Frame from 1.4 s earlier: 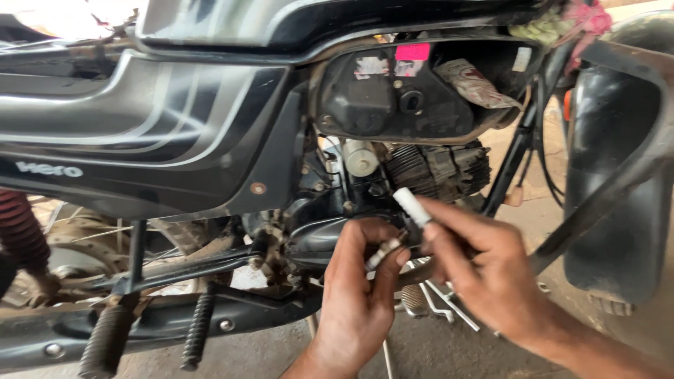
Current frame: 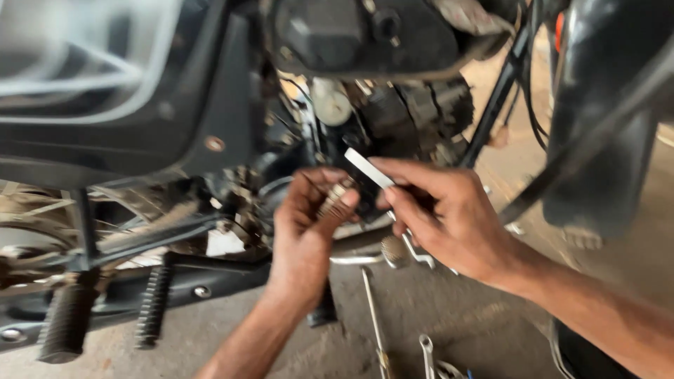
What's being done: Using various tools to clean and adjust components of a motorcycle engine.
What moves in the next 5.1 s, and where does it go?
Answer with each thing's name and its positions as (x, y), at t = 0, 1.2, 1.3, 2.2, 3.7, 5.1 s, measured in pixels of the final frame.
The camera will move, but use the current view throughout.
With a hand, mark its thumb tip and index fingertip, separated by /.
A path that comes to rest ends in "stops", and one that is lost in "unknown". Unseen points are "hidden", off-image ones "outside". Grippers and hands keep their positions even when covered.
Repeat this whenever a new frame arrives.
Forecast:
spark plug: (333, 199) (336, 187) (336, 186) (366, 264) (370, 272) (406, 259)
small flat metal file: (376, 175) (367, 204) (375, 202) (400, 251) (382, 252) (408, 244)
left hand: (352, 195)/(347, 183) (347, 184)/(331, 178) (351, 183)/(338, 175) (380, 279)/(377, 260) (386, 278)/(380, 268) (398, 253)/(398, 254)
right hand: (390, 197)/(372, 163) (381, 228)/(361, 197) (389, 222)/(370, 194) (423, 275)/(400, 240) (401, 277)/(381, 236) (421, 266)/(400, 229)

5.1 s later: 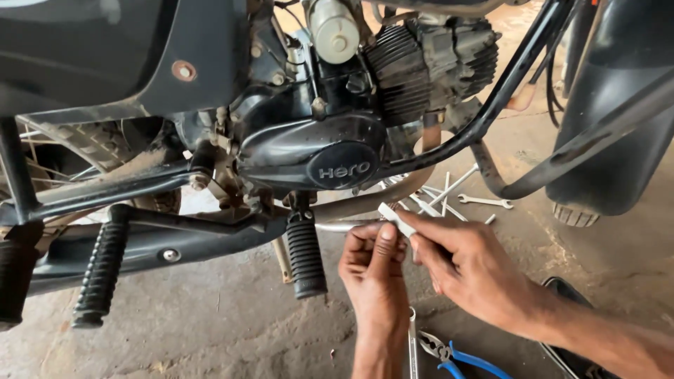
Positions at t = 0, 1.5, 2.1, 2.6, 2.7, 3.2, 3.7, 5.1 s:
spark plug: (397, 240) (387, 264) (384, 268) (391, 264) (388, 264) (395, 263) (391, 270) (392, 269)
small flat metal file: (401, 223) (394, 260) (396, 249) (409, 250) (403, 254) (402, 255) (396, 241) (395, 242)
left hand: (389, 233)/(389, 234) (370, 260)/(384, 255) (395, 267)/(392, 258) (368, 256)/(397, 255) (368, 256)/(396, 253) (377, 261)/(387, 252) (412, 267)/(404, 258) (410, 269)/(395, 258)
right hand: (415, 249)/(393, 206) (430, 277)/(401, 246) (424, 278)/(396, 238) (441, 266)/(411, 235) (433, 276)/(405, 236) (432, 278)/(408, 239) (422, 265)/(397, 229) (424, 268)/(400, 232)

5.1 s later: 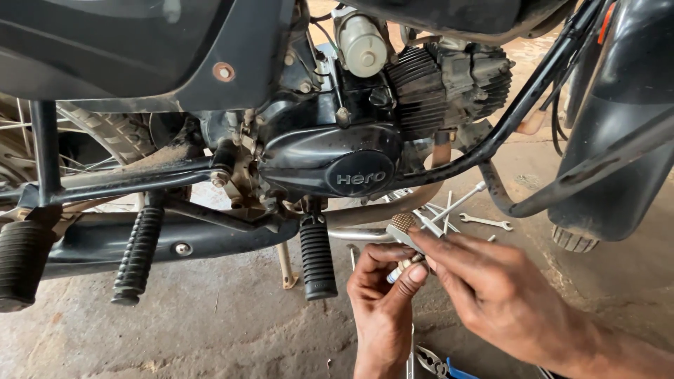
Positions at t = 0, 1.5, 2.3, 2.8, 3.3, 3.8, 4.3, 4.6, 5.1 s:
spark plug: (403, 267) (402, 258) (399, 262) (392, 264) (401, 266) (401, 264) (400, 268) (400, 244) (406, 225)
small flat metal file: (409, 241) (432, 223) (407, 246) (436, 209) (411, 243) (413, 241) (412, 245) (423, 221) (424, 197)
left hand: (420, 268)/(406, 258) (390, 255)/(399, 248) (382, 255)/(396, 258) (375, 251)/(391, 252) (379, 254)/(396, 248) (378, 254)/(397, 250) (379, 257)/(395, 255) (378, 236)/(395, 233) (379, 214)/(402, 215)
right hand: (435, 267)/(414, 231) (452, 253)/(434, 216) (439, 276)/(418, 237) (458, 237)/(440, 203) (437, 267)/(418, 228) (433, 267)/(416, 226) (432, 266)/(418, 232) (438, 244)/(429, 206) (435, 225)/(422, 182)

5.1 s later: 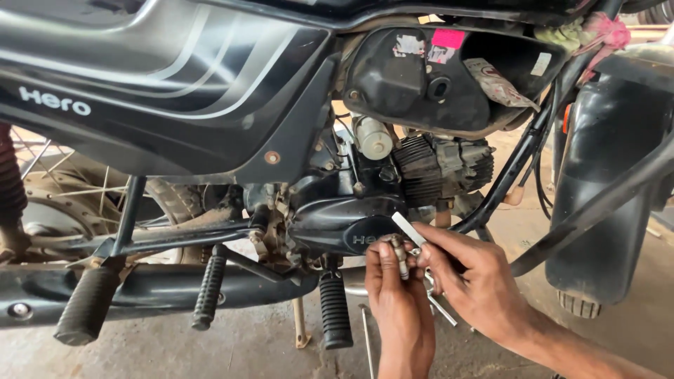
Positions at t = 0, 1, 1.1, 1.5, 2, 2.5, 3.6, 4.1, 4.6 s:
spark plug: (400, 255) (403, 267) (404, 268) (388, 267) (389, 254) (392, 254) (395, 257) (384, 261) (370, 260)
small flat metal file: (413, 234) (402, 241) (403, 243) (393, 253) (394, 222) (394, 232) (395, 236) (386, 232) (433, 209)
left hand: (381, 246)/(397, 247) (385, 253)/(401, 256) (385, 254)/(402, 256) (372, 255)/(390, 251) (370, 242)/(379, 239) (375, 243)/(384, 241) (379, 244)/(390, 248) (371, 247)/(378, 249) (356, 253)/(364, 258)
right hand: (422, 254)/(411, 223) (411, 259)/(403, 234) (410, 261)/(398, 237) (405, 269)/(393, 242) (403, 238)/(395, 217) (404, 246)/(395, 226) (409, 249)/(397, 227) (401, 249)/(387, 226) (455, 231)/(436, 206)

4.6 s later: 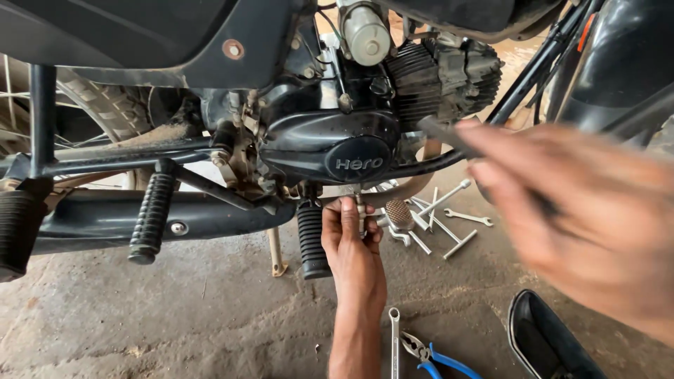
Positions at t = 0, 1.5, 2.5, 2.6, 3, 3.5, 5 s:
spark plug: (360, 211) (373, 215) (356, 202) (368, 203) (368, 214) (372, 216) (388, 222)
small flat metal file: (459, 142) (381, 194) (410, 209) (409, 187) (397, 189) (390, 192) (396, 196)
left hand: (343, 202)/(352, 207) (356, 200)/(367, 203) (335, 192)/(345, 194) (351, 192)/(360, 189) (379, 202)/(369, 198) (386, 205)/(377, 203) (401, 215)/(391, 219)
right hand: (486, 174)/(465, 137) (398, 205)/(386, 184) (421, 218)/(407, 203) (423, 205)/(410, 189) (415, 207)/(401, 187) (402, 210)/(392, 191) (414, 214)/(402, 196)

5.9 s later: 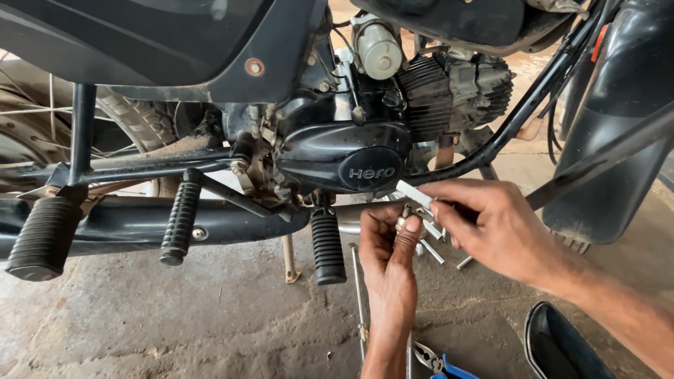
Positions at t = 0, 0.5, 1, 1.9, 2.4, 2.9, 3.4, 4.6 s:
spark plug: (402, 220) (401, 226) (397, 223) (384, 229) (392, 228) (395, 230) (392, 226) (401, 235)
small flat metal file: (419, 197) (421, 188) (408, 199) (400, 195) (401, 205) (399, 206) (425, 207) (416, 232)
left hand: (413, 219)/(404, 216) (384, 214)/(407, 213) (384, 215)/(394, 212) (367, 219)/(381, 215) (374, 217)/(391, 212) (381, 217)/(403, 220) (379, 221)/(398, 219) (397, 236)/(410, 239)
right hand: (434, 215)/(420, 190) (434, 213)/(423, 188) (432, 231)/(411, 207) (420, 213)/(404, 188) (414, 222)/(400, 194) (412, 224)/(398, 197) (444, 217)/(429, 209) (433, 236)/(422, 223)

